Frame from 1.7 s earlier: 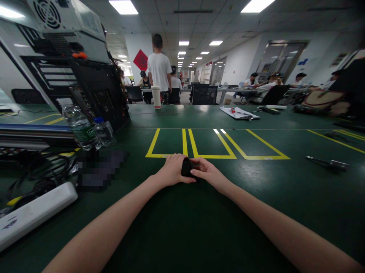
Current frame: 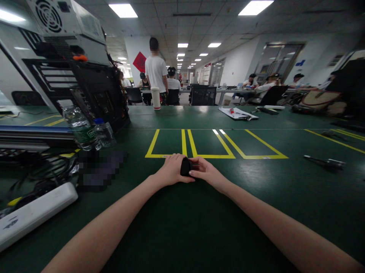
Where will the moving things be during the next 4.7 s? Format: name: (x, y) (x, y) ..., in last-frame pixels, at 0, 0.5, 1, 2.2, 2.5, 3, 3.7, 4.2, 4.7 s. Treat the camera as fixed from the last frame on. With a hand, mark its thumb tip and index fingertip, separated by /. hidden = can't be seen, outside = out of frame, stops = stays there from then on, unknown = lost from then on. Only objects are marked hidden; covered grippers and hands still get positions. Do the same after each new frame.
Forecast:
black computer mouse: (185, 167) (185, 167) (186, 167) (186, 166) (186, 167) (187, 167) (188, 165) (181, 177) (77, 254)
left hand: (194, 181)/(189, 161) (194, 180)/(189, 161) (194, 181)/(189, 161) (194, 181)/(189, 161) (194, 181)/(189, 161) (194, 180)/(189, 160) (189, 166)/(185, 157) (186, 189)/(184, 169) (87, 264)/(94, 216)
right hand: (191, 173)/(189, 162) (191, 171)/(189, 160) (191, 170)/(189, 160) (191, 171)/(189, 161) (192, 171)/(188, 160) (196, 170)/(193, 161) (197, 181)/(193, 165) (191, 185)/(186, 173) outside/(85, 239)

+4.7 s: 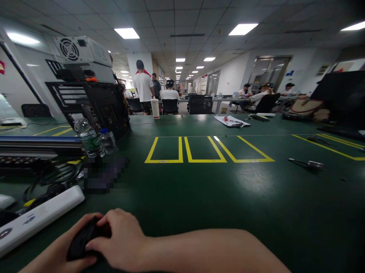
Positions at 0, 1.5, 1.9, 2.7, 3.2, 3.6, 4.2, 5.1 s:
black computer mouse: (88, 240) (184, 171) (183, 171) (182, 172) stops
left hand: (95, 252)/(101, 211) (190, 183)/(189, 161) (188, 180)/(189, 163) (187, 181)/(189, 159) (185, 183)/(188, 164) (188, 186)/(187, 167) stops
right hand: (81, 252)/(95, 228) (188, 173)/(187, 166) (188, 171)/(188, 166) (188, 180)/(187, 171) (187, 183)/(186, 171) (187, 180)/(186, 170) (187, 177)/(186, 170) (187, 180)/(186, 173)

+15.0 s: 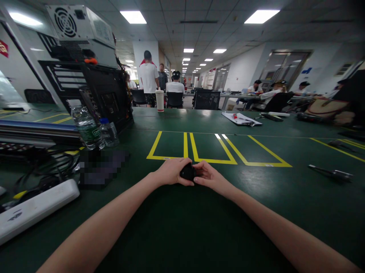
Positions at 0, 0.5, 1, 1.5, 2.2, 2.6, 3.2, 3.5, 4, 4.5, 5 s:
left hand: (193, 185)/(192, 166) (193, 185)/(192, 166) (193, 185)/(192, 166) (194, 185)/(192, 166) (193, 185)/(193, 166) (194, 185)/(192, 166) (194, 183)/(192, 169) (193, 183)/(191, 167) (193, 177)/(187, 168) (191, 169)/(186, 170) (192, 171)/(186, 171)

